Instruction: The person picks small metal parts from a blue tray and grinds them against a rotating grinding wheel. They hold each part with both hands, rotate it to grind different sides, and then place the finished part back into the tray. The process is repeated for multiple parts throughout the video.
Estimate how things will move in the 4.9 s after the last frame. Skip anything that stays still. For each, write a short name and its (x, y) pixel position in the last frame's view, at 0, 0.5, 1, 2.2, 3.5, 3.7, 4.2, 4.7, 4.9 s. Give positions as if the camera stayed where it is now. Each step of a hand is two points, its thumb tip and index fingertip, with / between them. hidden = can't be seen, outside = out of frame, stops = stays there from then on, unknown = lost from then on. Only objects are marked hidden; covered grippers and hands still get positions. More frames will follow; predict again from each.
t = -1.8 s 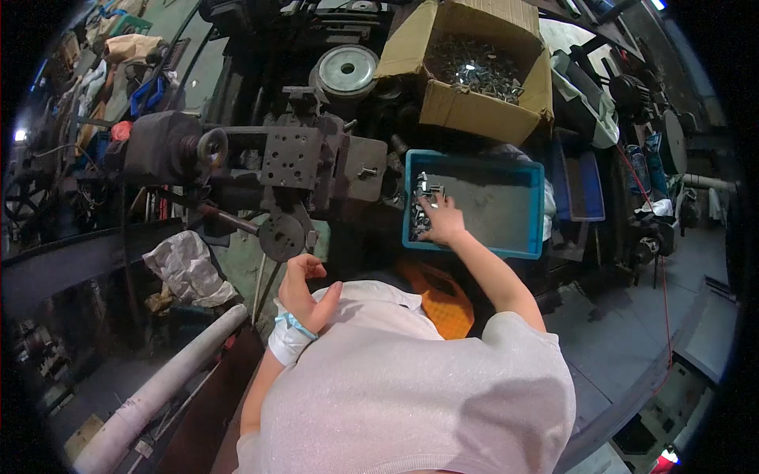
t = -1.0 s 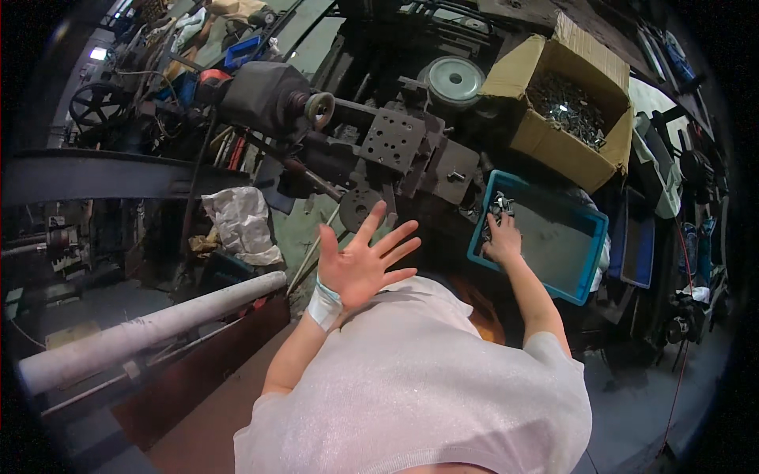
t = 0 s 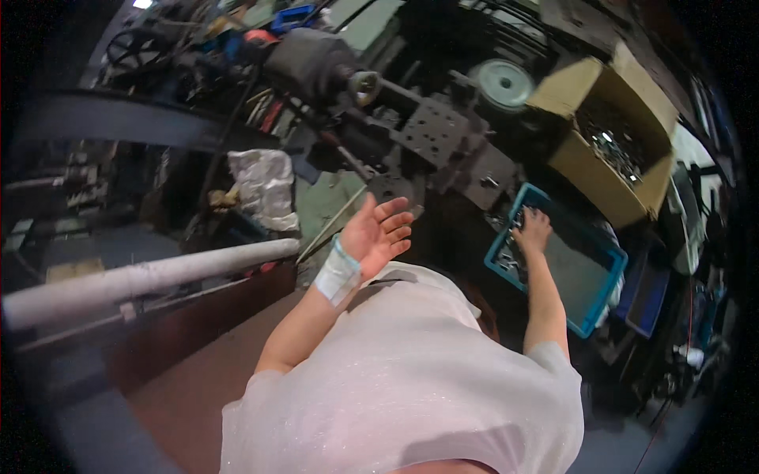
handful of small metal parts: hidden hidden hidden (558, 244) (369, 225) (327, 222) (306, 199) (335, 172) (339, 162)
small silver metal part: hidden hidden hidden hidden (367, 195) (338, 195) (322, 198) (350, 163) (357, 154)
left hand: (367, 196)/(401, 203) (384, 212)/(376, 192) (381, 214)/(372, 197) (418, 214)/(416, 203) (367, 204)/(374, 208) (334, 191)/(342, 201) (315, 203)/(329, 198) (350, 173)/(354, 170) (356, 161)/(361, 161)
right hand: (517, 230)/(526, 208) (516, 228)/(522, 206) (520, 225)/(524, 208) (573, 231)/(566, 230) (362, 199)/(366, 190) (338, 192)/(338, 187) (319, 198)/(325, 197) (354, 159)/(356, 159) (362, 150)/(365, 148)

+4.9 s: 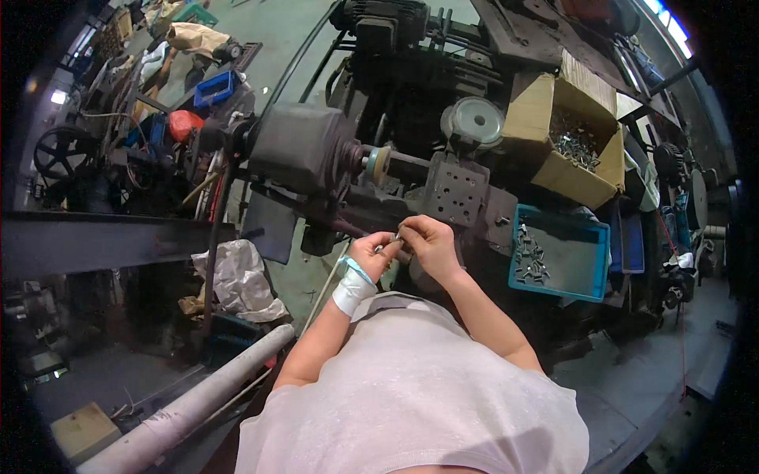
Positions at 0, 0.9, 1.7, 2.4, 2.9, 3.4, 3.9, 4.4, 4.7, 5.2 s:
handful of small metal parts: (378, 249) (372, 204) (371, 203) (370, 207) (370, 201) (370, 215) (369, 236) (371, 233) (372, 230) (374, 227)
small silver metal part: (396, 236) (387, 195) (388, 195) (389, 200) (387, 195) hidden hidden hidden hidden hidden
left hand: (399, 244)/(399, 241) (389, 199)/(388, 204) (387, 199)/(387, 202) (388, 205)/(387, 210) (387, 199)/(385, 203) (390, 214)/(387, 217) (383, 213)/(384, 213) (389, 202)/(389, 208) (388, 201)/(391, 204) (386, 204)/(389, 210)
right hand: (404, 231)/(404, 228) (396, 187)/(397, 187) (396, 185)/(397, 186) (396, 190)/(396, 191) (394, 186)/(395, 184) (401, 197)/(397, 199) (396, 200)/(396, 201) (397, 185)/(397, 187) stops

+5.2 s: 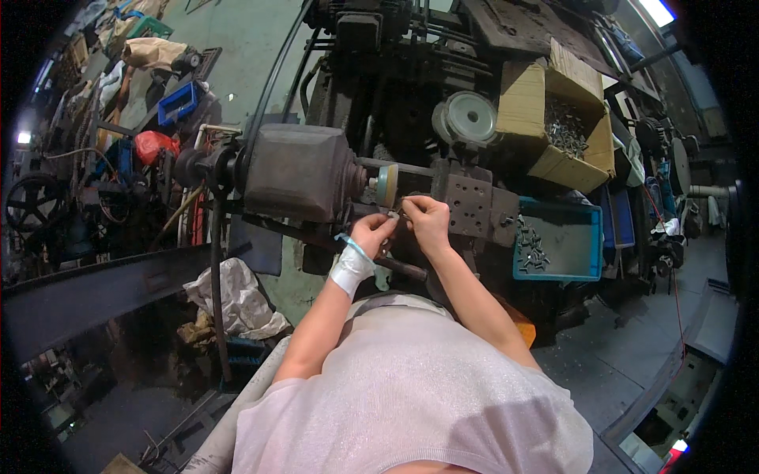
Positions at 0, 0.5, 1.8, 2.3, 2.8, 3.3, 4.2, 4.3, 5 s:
small silver metal part: hidden hidden hidden (401, 231) (395, 221) (393, 211) stops
left hand: (394, 222)/(396, 226) (397, 224)/(396, 231) (379, 215)/(393, 223) (378, 218)/(390, 225) (395, 227)/(397, 228) (398, 215)/(396, 225) (389, 218)/(393, 227) (392, 217)/(394, 225) (396, 214)/(394, 220)
right hand: (405, 201)/(401, 201) (403, 211)/(401, 211) (402, 230)/(403, 231) (406, 229)/(407, 225) (402, 215)/(402, 214) (402, 201)/(403, 200) (405, 208)/(402, 206) (404, 209)/(402, 206) (401, 198)/(401, 197)

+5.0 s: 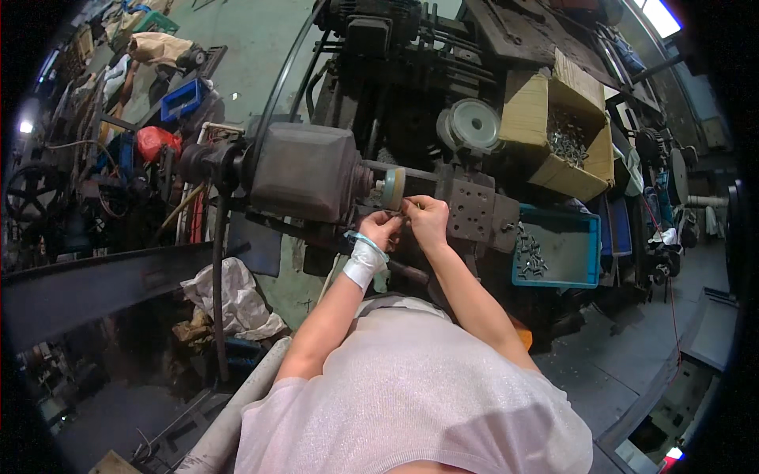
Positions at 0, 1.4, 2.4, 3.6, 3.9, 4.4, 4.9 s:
small silver metal part: hidden (400, 239) (396, 212) (396, 213) (396, 213) (404, 215) hidden
left hand: (400, 218)/(398, 224) (398, 241)/(400, 239) (399, 212)/(400, 220) (398, 218)/(398, 225) (398, 216)/(400, 221) (394, 219)/(400, 226) (376, 225)/(384, 218)
right hand: (405, 201)/(405, 201) (404, 228)/(405, 229) (405, 201)/(405, 203) (405, 205)/(406, 203) (406, 202)/(404, 200) (417, 204)/(414, 201) (401, 249)/(402, 251)

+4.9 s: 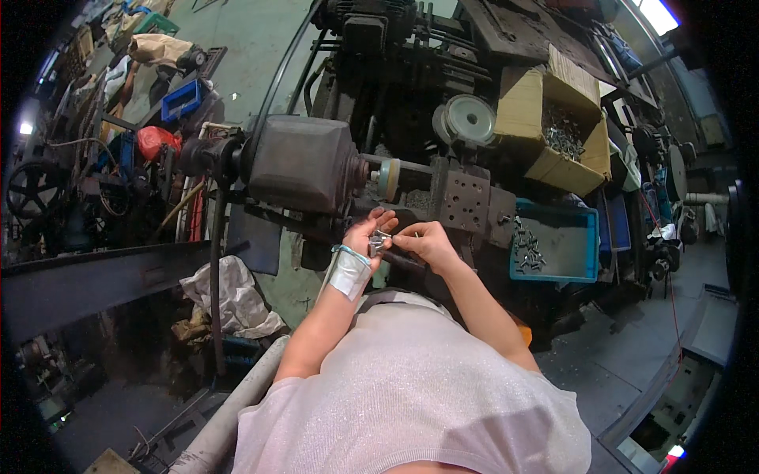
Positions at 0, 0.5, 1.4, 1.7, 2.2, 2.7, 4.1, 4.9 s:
small silver metal part: (385, 235) (387, 239) (389, 221) (393, 216) (393, 206) (393, 203) (394, 204) hidden
left hand: (372, 217)/(380, 210) (381, 224)/(388, 213) (391, 228)/(391, 227) (394, 220)/(396, 223) (397, 208)/(396, 213) (395, 206)/(395, 209) (395, 207)/(394, 214) (376, 209)/(397, 225)
right hand: (397, 240)/(398, 242) (396, 241)/(395, 244) (401, 221)/(404, 217) (401, 209)/(401, 210) (402, 196)/(402, 196) (401, 193)/(402, 193) (402, 195)/(402, 196) (389, 244)/(387, 242)

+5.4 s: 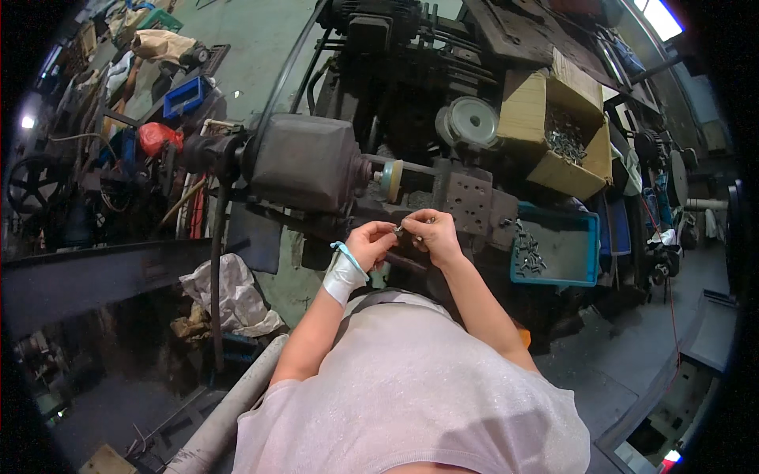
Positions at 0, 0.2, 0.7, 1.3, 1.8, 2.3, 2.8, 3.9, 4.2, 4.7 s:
small silver metal part: (398, 230) (397, 227) (397, 210) (395, 204) (400, 210) (396, 206) (394, 204) hidden hidden hidden
small silver metal part: hidden hidden hidden hidden hidden hidden hidden (397, 238) (408, 232) (401, 221)
left hand: (390, 229)/(394, 225) (396, 230)/(397, 225) (399, 213)/(398, 220) (400, 207)/(399, 215) (392, 209)/(402, 221) (396, 212)/(398, 214) (393, 207)/(394, 212) (393, 228)/(405, 229) (405, 235)/(411, 247) (401, 226)/(403, 224)
right hand: (406, 222)/(407, 222) (404, 219)/(405, 219) (403, 200)/(405, 203) (403, 193)/(404, 197) (410, 202)/(407, 200) (405, 198)/(404, 198) (402, 197)/(401, 198) (468, 198)/(467, 189) (412, 237)/(411, 230) (409, 216)/(409, 213)

